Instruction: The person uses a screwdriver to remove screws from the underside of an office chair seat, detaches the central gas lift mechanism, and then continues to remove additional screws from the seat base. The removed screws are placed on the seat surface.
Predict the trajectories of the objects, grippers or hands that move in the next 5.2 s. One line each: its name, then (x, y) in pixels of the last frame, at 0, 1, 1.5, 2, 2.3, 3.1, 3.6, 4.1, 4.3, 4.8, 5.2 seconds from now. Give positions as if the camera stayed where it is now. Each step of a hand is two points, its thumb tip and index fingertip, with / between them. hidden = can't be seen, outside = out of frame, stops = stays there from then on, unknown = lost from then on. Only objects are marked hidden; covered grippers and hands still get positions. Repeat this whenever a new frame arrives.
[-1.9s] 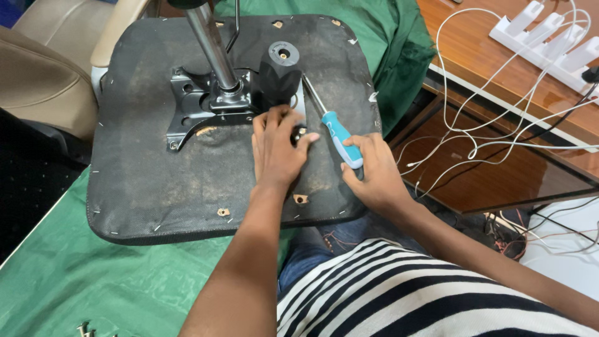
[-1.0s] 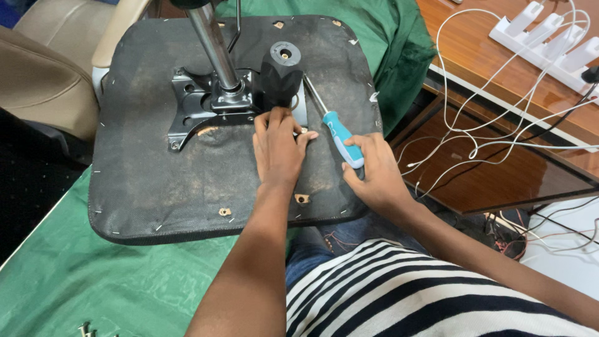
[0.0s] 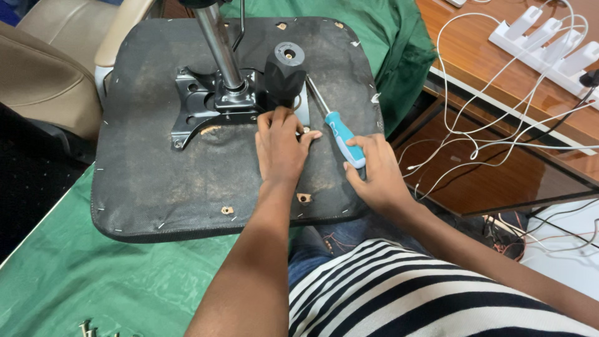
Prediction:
blue-handled screwdriver: (337, 127) (337, 127) (337, 127) (337, 127) (337, 127) (337, 127) (337, 127) (337, 127) (337, 127) (341, 125) (349, 139)
single metal screw: (305, 130) (305, 128) (305, 128) (303, 129) (304, 131) (305, 128) (305, 129) (302, 130) (295, 120) (294, 133) (292, 144)
left hand: (320, 135)/(299, 132) (307, 135)/(310, 127) (309, 133)/(308, 125) (314, 131)/(301, 131) (314, 132)/(306, 129) (314, 132)/(306, 127) (317, 134)/(302, 132) (318, 129)/(301, 129) (304, 120)/(302, 117) (299, 127)/(297, 135) (293, 139)/(295, 134)
right hand: (347, 168)/(351, 141) (347, 166)/(351, 140) (347, 165)/(350, 139) (345, 166)/(348, 141) (346, 167)/(349, 140) (347, 165)/(350, 139) (347, 166)/(349, 140) (347, 166)/(350, 141) (345, 168)/(348, 142) (356, 157)/(364, 137) (379, 160)/(362, 154)

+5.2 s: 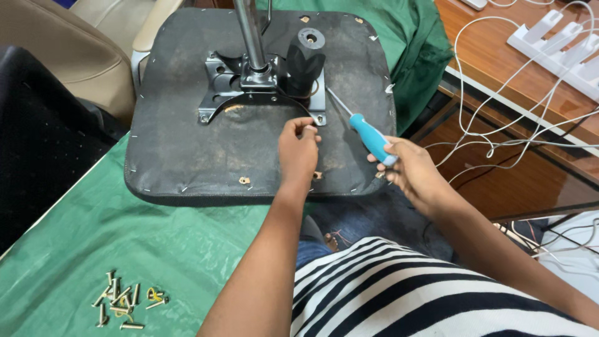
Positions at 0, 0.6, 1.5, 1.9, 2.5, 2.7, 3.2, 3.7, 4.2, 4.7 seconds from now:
blue-handled screwdriver: (363, 128) (325, 204) outside outside outside outside outside outside (197, 334) (197, 315)
single metal screw: (310, 129) (309, 182) (204, 287) (133, 303) hidden hidden hidden hidden hidden hidden
bunch of metal screws: (125, 301) (125, 301) (125, 301) (125, 301) (125, 301) (117, 282) (128, 276) (139, 271) (148, 266) hidden
left hand: (311, 124)/(313, 120) (312, 179)/(317, 186) (207, 292)/(204, 278) (130, 306)/(124, 301) (168, 305)/(176, 294) (154, 311)/(164, 301) (169, 295)/(141, 259) (157, 296)/(147, 280) (171, 284)/(143, 260) (167, 273)/(148, 257)
right hand: (390, 148)/(375, 143) (345, 232)/(327, 227) outside outside outside/(231, 329) outside/(227, 326) outside/(222, 319) outside/(219, 318) (249, 327)/(238, 298) (253, 311)/(247, 279)

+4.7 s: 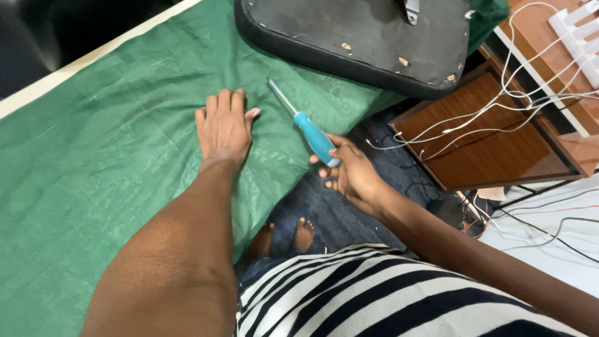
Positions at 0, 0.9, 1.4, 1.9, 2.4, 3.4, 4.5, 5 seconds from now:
blue-handled screwdriver: (307, 126) (256, 136) (256, 136) (256, 136) (256, 136) (256, 136) (256, 136) hidden
gas lift mechanism with mounting plate: (410, 9) (410, 9) (410, 9) (410, 9) (410, 9) (410, 9) outside outside
left hand: (256, 110)/(242, 92) (252, 100)/(226, 74) (320, 76)/(299, 48) (388, 46)/(371, 15) (414, 21)/outside outside outside outside
right hand: (331, 151)/(321, 136) (306, 143)/(307, 118) (343, 138)/(342, 121) (400, 107)/(394, 93) (422, 85)/(417, 73) outside outside outside

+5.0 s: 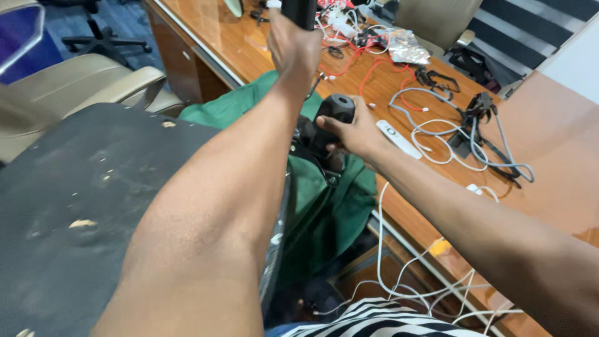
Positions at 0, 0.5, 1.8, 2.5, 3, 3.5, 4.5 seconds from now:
gas lift mechanism with mounting plate: (304, 126) (326, 102) (326, 86) (339, 82) (334, 80) (322, 83) (322, 83)
black chair seat: (117, 229) (117, 229) (117, 229) (117, 229) (117, 229) (117, 229) (104, 222)
left hand: (314, 27)/(284, 10) (343, 23)/(319, 12) (350, 39)/(334, 26) (367, 42)/(344, 29) (341, 62)/(325, 52) (319, 94)/(308, 83) (193, 178)/(189, 171)
right hand: (319, 121)/(338, 104) (345, 94)/(357, 83) (341, 89)/(356, 82) (351, 92)/(371, 86) (358, 92)/(372, 82) (345, 111)/(351, 102) (272, 166)/(277, 166)

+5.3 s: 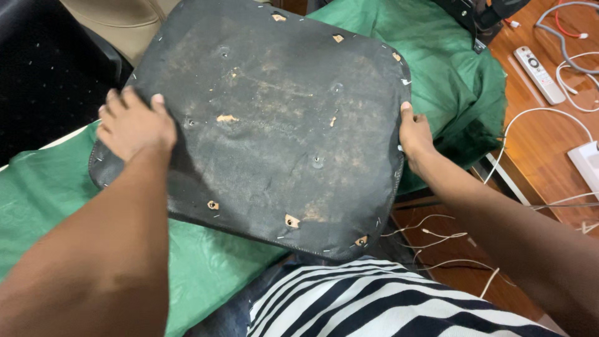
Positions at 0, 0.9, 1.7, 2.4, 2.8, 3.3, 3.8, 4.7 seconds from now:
black chair seat: (262, 126) (321, 86) (349, 100) (337, 80) (345, 81) (304, 81) stops
left hand: (160, 96)/(130, 88) (203, 85)/(168, 107) (260, 119)/(227, 147) (253, 114)/(225, 133) (257, 123)/(227, 117) (248, 138)/(222, 124) (213, 160)/(182, 146) (48, 303)/outside
right hand: (407, 104)/(406, 118) (444, 37)/(450, 50) (438, 41)/(436, 40) (424, 26)/(434, 12) (382, 75)/(390, 53) (302, 142)/(302, 117) (220, 166)/(201, 159) (129, 239)/(107, 238)

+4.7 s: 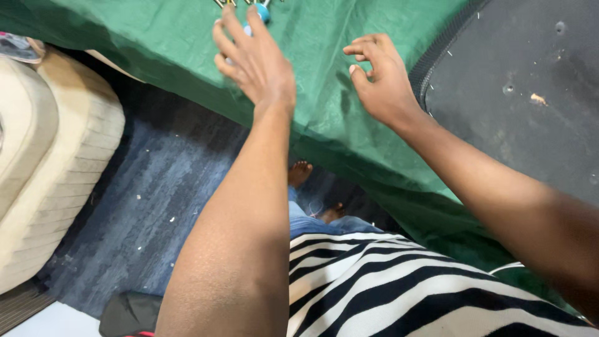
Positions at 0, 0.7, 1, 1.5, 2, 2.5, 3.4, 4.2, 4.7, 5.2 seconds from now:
blue-handled screwdriver: (259, 13) (268, 23) (317, 32) (341, 43) (346, 46) (347, 48) (360, 50) (382, 38) (564, 62) outside
bunch of metal screws: (234, 3) (234, 3) (234, 3) (234, 3) (234, 3) outside outside outside (512, 27) (581, 100)
left hand: (261, 50)/(251, 11) (279, 63)/(259, 53) (330, 71)/(315, 58) (262, 21)/outside (284, 10)/outside (309, 25)/(302, 13) (294, 27)/(292, 18) outside outside/(493, 12) (572, 58)/(582, 72)
right hand: (354, 69)/(347, 51) (322, 47)/(320, 42) (320, 49)/(321, 57) (342, 59)/(342, 64) (352, 66)/(347, 75) (355, 69)/(350, 79) (367, 70)/(361, 78) (390, 60)/(380, 68) (551, 80)/(532, 86) outside

